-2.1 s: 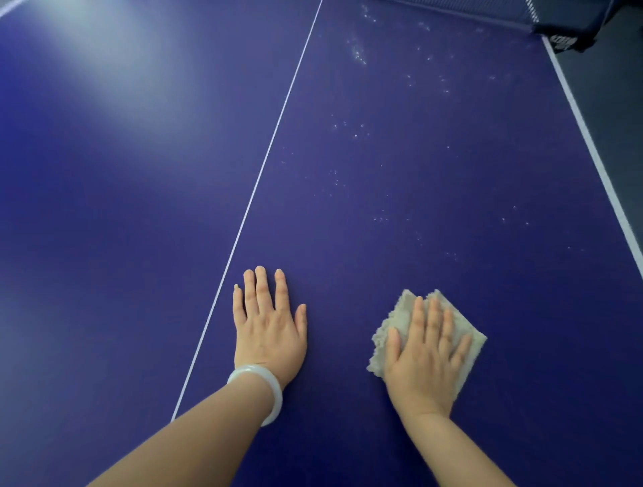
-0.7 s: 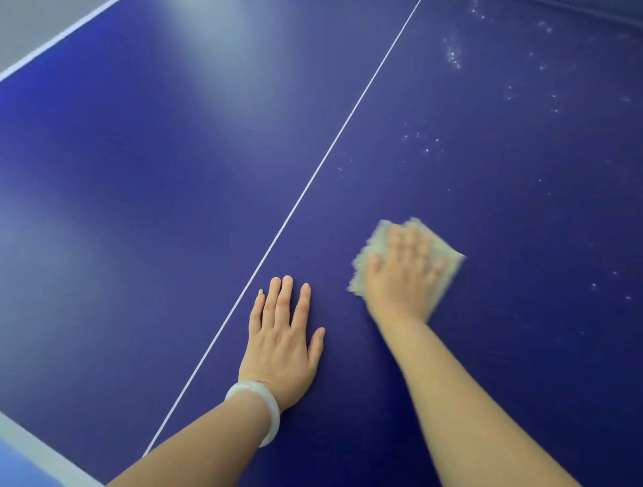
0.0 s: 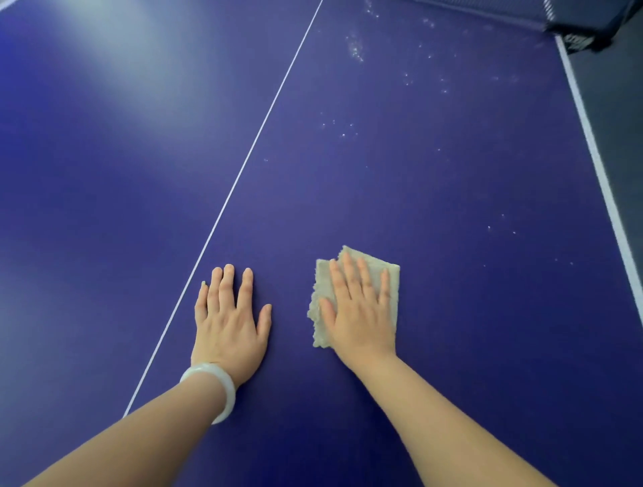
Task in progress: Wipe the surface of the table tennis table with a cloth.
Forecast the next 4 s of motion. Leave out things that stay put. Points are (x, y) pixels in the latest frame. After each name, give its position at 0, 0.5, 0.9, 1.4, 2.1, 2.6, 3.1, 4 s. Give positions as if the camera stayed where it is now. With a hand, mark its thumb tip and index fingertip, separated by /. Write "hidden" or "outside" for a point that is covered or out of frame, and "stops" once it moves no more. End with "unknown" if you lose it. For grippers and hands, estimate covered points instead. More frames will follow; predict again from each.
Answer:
gray cleaning cloth: (355, 299) (490, 364) (487, 358) (618, 424) (611, 381) (591, 366) (619, 289) (571, 227)
left hand: (265, 303)/(244, 273) (265, 306)/(242, 273) (394, 397)/(363, 355) (411, 410)/(370, 367) (410, 411)/(368, 369) (524, 377)/(479, 362) (530, 370)/(482, 365) (532, 372)/(479, 369)
right hand: (328, 298)/(340, 263) (465, 349)/(491, 322) (461, 343)/(482, 313) (588, 416)/(588, 371) (586, 384)/(578, 337) (569, 382)/(548, 334) (609, 303)/(582, 267) (560, 233)/(542, 206)

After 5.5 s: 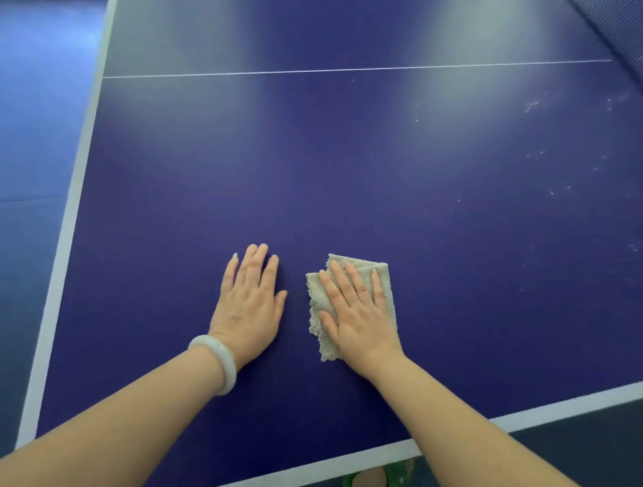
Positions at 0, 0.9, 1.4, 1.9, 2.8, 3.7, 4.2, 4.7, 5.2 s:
gray cleaning cloth: (352, 306) (464, 258) (467, 296) (453, 353) (530, 384) (528, 316) (520, 286) (507, 254) (563, 227)
left hand: (279, 288)/(267, 259) (313, 280)/(291, 250) (311, 280)/(289, 249) (312, 281)/(290, 248) (434, 289)/(408, 258) (433, 288)/(405, 257) (437, 288)/(405, 258) (434, 290)/(400, 267) (434, 291)/(400, 268)
right hand: (325, 310)/(329, 272) (445, 240)/(472, 226) (446, 278)/(474, 263) (428, 333)/(456, 310) (503, 386)/(500, 344) (502, 312)/(508, 277) (497, 282)/(502, 251) (485, 248)/(497, 218) (541, 221)/(550, 197)

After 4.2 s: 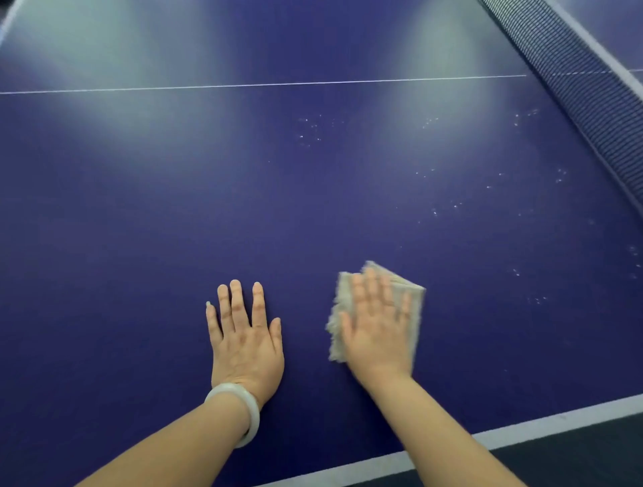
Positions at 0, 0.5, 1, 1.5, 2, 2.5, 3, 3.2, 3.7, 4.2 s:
gray cleaning cloth: (376, 315) (365, 279) (438, 249) (440, 246) (431, 244) (518, 219) (529, 247) (473, 275) (486, 313) (501, 368)
left hand: (273, 317)/(250, 283) (274, 319)/(251, 292) (274, 320)/(251, 293) (400, 289)/(370, 261) (398, 295)/(366, 270) (398, 295)/(365, 270) (399, 292)/(365, 266) stops
right hand: (349, 310)/(363, 275) (341, 272)/(359, 240) (415, 242)/(429, 216) (417, 240)/(426, 212) (409, 239)/(418, 209) (496, 206)/(516, 192) (506, 239)/(522, 217) (448, 269)/(461, 237) (461, 302)/(481, 270) (473, 356)/(496, 323)

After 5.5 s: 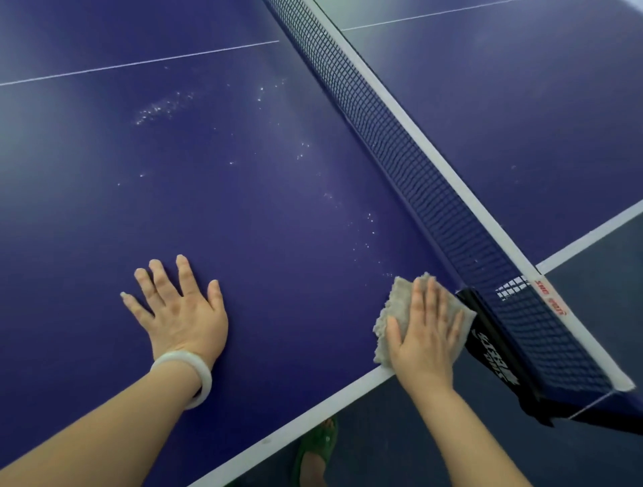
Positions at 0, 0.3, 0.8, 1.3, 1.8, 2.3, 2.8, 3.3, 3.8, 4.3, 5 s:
gray cleaning cloth: (423, 321) (382, 303) (406, 298) (418, 285) (402, 293) (423, 327) (372, 298) (352, 287) (322, 268) (290, 262) (187, 387)
left hand: (210, 284)/(174, 261) (209, 285)/(175, 262) (211, 283)/(174, 261) (212, 282)/(175, 261) (210, 284)/(174, 262) (210, 283)/(175, 262) (210, 284)/(175, 263) (209, 283)/(173, 260) (208, 282)/(174, 259) (205, 283)/(173, 259) (74, 338)/(35, 306)
right hand: (395, 318)/(426, 282) (353, 302)/(358, 263) (377, 300)/(382, 262) (389, 277)/(406, 247) (375, 280)/(398, 250) (398, 311)/(427, 286) (337, 295)/(348, 260) (317, 291)/(322, 254) (289, 277)/(286, 241) (255, 269)/(256, 233) (144, 414)/(132, 364)

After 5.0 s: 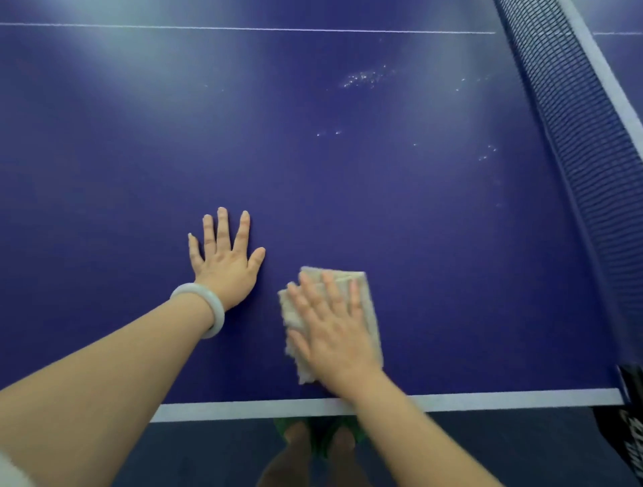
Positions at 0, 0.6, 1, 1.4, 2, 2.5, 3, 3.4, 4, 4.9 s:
gray cleaning cloth: (330, 323) (384, 314) (448, 287) (555, 254) (528, 178) (508, 215) (507, 195) (510, 157) (511, 128) (450, 74)
left hand: (258, 246)/(241, 212) (258, 246)/(239, 212) (322, 232)/(302, 194) (398, 178)/(361, 160) (395, 177)/(360, 161) (395, 175)/(359, 159) (392, 176)/(358, 161) (394, 176)/(361, 159) (405, 132)/(385, 110) (406, 129)/(384, 117)
right hand: (294, 328)/(295, 285) (349, 310)/(362, 272) (416, 277)/(431, 244) (524, 241)/(540, 215) (506, 163)/(527, 142) (475, 213)/(489, 186) (478, 186)/(490, 162) (483, 147)/(499, 124) (487, 117)/(500, 96) (427, 73)/(429, 46)

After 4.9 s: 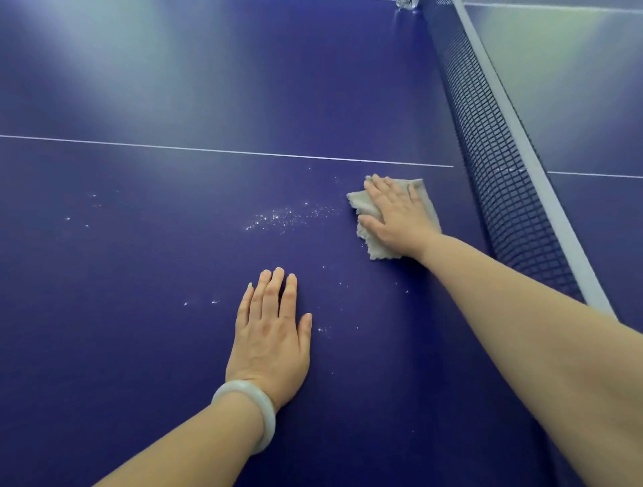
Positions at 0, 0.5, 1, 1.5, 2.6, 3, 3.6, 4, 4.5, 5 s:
gray cleaning cloth: (393, 216) (386, 189) (380, 282) (405, 203) (315, 199) (353, 238) (402, 330) (451, 406) (342, 340) (308, 327)
left hand: (305, 311)/(289, 278) (304, 314)/(289, 284) (306, 311)/(290, 276) (305, 311)/(290, 277) (305, 312)/(289, 275) (305, 310)/(288, 272) (305, 311)/(291, 274) (177, 395)/(159, 350) (175, 395)/(162, 347) (174, 396)/(163, 345)
right hand: (363, 213)/(369, 180) (358, 180)/(370, 157) (343, 278)/(356, 236) (372, 190)/(401, 173) (288, 201)/(279, 179) (326, 238)/(313, 217) (369, 323)/(367, 281) (418, 386)/(436, 340) (306, 331)/(323, 286) (273, 319)/(290, 275)

